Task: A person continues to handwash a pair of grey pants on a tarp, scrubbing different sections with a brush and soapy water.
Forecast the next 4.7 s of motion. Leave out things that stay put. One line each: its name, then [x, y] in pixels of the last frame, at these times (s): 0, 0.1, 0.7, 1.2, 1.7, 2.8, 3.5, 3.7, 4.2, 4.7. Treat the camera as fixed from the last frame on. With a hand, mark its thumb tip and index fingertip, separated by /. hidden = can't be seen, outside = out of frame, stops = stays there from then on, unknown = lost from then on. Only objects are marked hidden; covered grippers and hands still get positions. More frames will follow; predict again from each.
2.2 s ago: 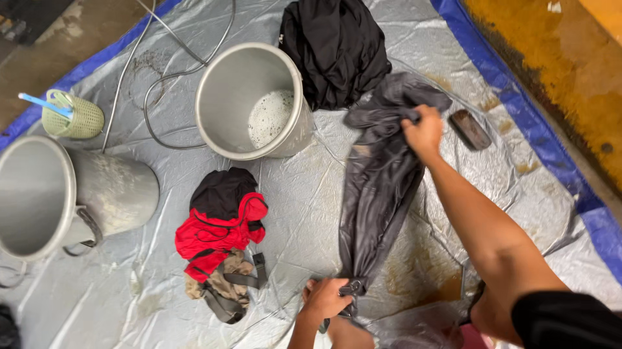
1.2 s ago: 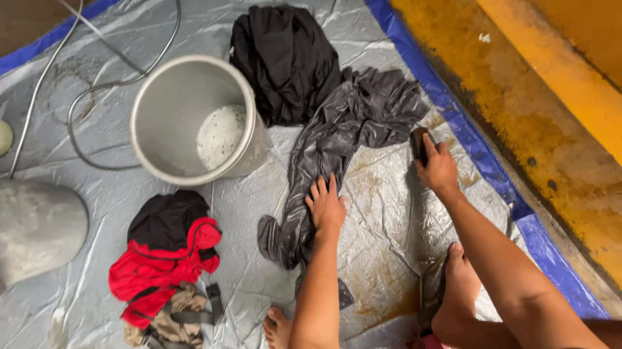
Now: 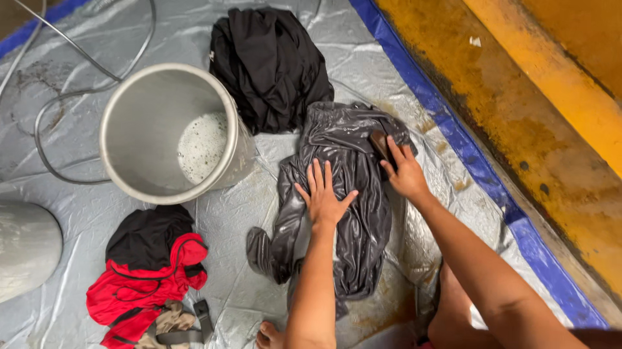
grey pants: [345, 189] [343, 195] [347, 193] [350, 200] [343, 189] [347, 207] [338, 197] [341, 196] [344, 194] [332, 182]
brown scrub brush: [384, 148] [388, 147] [368, 110] [342, 113] [345, 159] [382, 147] [357, 160] [350, 219] [385, 153] [360, 141]
left hand: [358, 196]/[329, 164] [355, 206]/[328, 173] [358, 223]/[332, 187] [344, 186]/[316, 164] [355, 222]/[320, 194] [330, 217]/[322, 197] [357, 256]/[313, 217] [358, 273]/[313, 220] [343, 233]/[305, 178] [350, 245]/[322, 212]
right hand: [378, 165]/[386, 137] [382, 160]/[391, 136] [372, 125]/[364, 101] [342, 135]/[340, 110] [338, 170]/[325, 159] [380, 161]/[389, 140] [348, 185]/[341, 176] [355, 235]/[333, 226] [385, 173]/[374, 154] [360, 154]/[348, 134]

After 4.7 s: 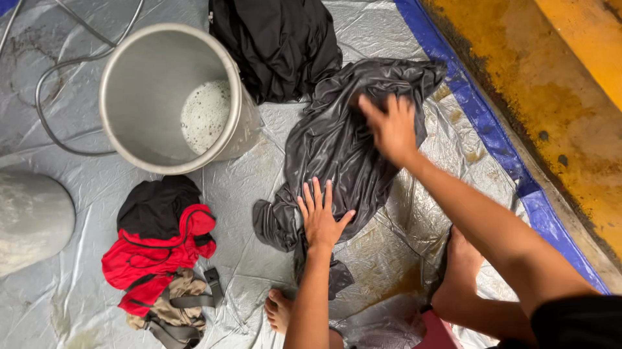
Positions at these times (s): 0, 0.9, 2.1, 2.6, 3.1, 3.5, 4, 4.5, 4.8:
grey pants: [340, 155] [342, 149] [349, 167] [348, 161] [355, 156] [356, 146] [354, 147] [346, 137] [341, 135]
brown scrub brush: [370, 112] [363, 123] [340, 131] [373, 136] [313, 196] [351, 169] [379, 155] [372, 83] [371, 110]
left hand: [356, 219]/[329, 186] [351, 212]/[330, 183] [331, 218]/[309, 199] [296, 206]/[284, 197] [330, 236]/[311, 212] [345, 217]/[326, 200] [350, 226]/[348, 211] [361, 213]/[360, 191] [358, 239]/[340, 192]
right hand: [369, 126]/[358, 104] [358, 134]/[345, 113] [341, 145]/[331, 129] [373, 153]/[373, 130] [316, 201]/[292, 196] [358, 184]/[346, 168] [382, 173]/[376, 155] [370, 99]/[357, 85] [365, 122]/[355, 102]

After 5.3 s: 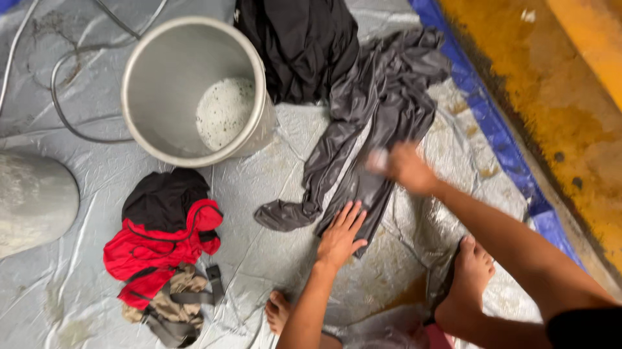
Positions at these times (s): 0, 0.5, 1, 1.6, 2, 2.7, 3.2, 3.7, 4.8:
grey pants: [369, 126] [366, 137] [376, 138] [372, 137] [366, 147] [372, 126] [365, 132] [369, 145] [377, 145]
brown scrub brush: [381, 161] [414, 109] [370, 192] [356, 205] [371, 198] [409, 142] stops
left hand: [368, 247]/[367, 217] [368, 237]/[359, 216] [365, 172]/[359, 176] [375, 166]/[361, 167] [368, 184]/[374, 174] [336, 178]/[324, 176] [300, 164]/[291, 157] [338, 195]/[334, 189] [349, 235]/[338, 220]
right hand: [382, 168]/[369, 165] [405, 127]/[403, 101] [368, 207]/[373, 182] [347, 211]/[350, 215] [367, 215]/[377, 190] [335, 149]/[351, 141] [362, 158]/[360, 142] [356, 177]/[360, 173] [382, 263]/[389, 248]

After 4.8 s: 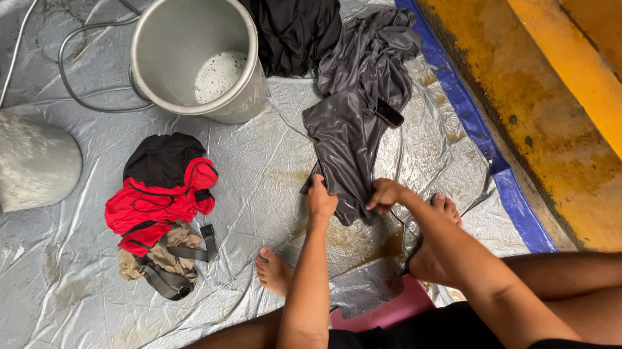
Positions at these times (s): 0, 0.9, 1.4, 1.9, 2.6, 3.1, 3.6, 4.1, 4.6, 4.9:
grey pants: [358, 111] [360, 101] [352, 115] [355, 112] [360, 108] [356, 123] [358, 109] [360, 97] [364, 98] [367, 88]
brown scrub brush: [389, 113] [340, 120] [326, 138] [359, 196] [343, 165] [353, 151] [398, 132] [415, 139] stops
left hand: [333, 194]/[323, 182] [327, 117]/[339, 114] [332, 108]/[332, 109] [340, 135]/[342, 116] [337, 154]/[349, 135] [332, 175]/[340, 152] [340, 155]/[334, 130] [347, 157]/[330, 130] [353, 97]/[348, 79] [349, 118]/[333, 59]
right hand: [363, 218]/[369, 207] [338, 131]/[331, 108] [326, 157]/[325, 161] [356, 205]/[351, 198] [339, 194]/[330, 179] [346, 175]/[344, 165] [385, 148]/[405, 127] [339, 138]/[343, 118] [365, 118]/[378, 43] [380, 78]/[382, 64]

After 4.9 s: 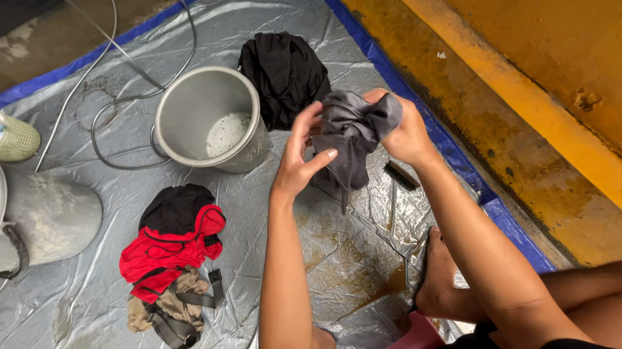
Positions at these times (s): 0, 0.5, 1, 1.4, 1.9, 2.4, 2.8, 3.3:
grey pants: [350, 136] [340, 181] [331, 165] [341, 170] [341, 188] [358, 193] [349, 200] [353, 200]
left hand: [337, 161]/[320, 116] [350, 180]/[350, 173] [306, 159]/[328, 178] [333, 184]/[335, 180] [320, 156]/[290, 158] [343, 194]/[348, 188] [343, 224]/[324, 186] [343, 220]/[334, 194]
right hand: [360, 128]/[360, 117] [353, 206]/[341, 156] [347, 184]/[324, 172] [355, 177]/[364, 170] [373, 198]/[378, 183] [371, 184]/[381, 177] [367, 198]/[372, 178] [357, 195]/[369, 181]

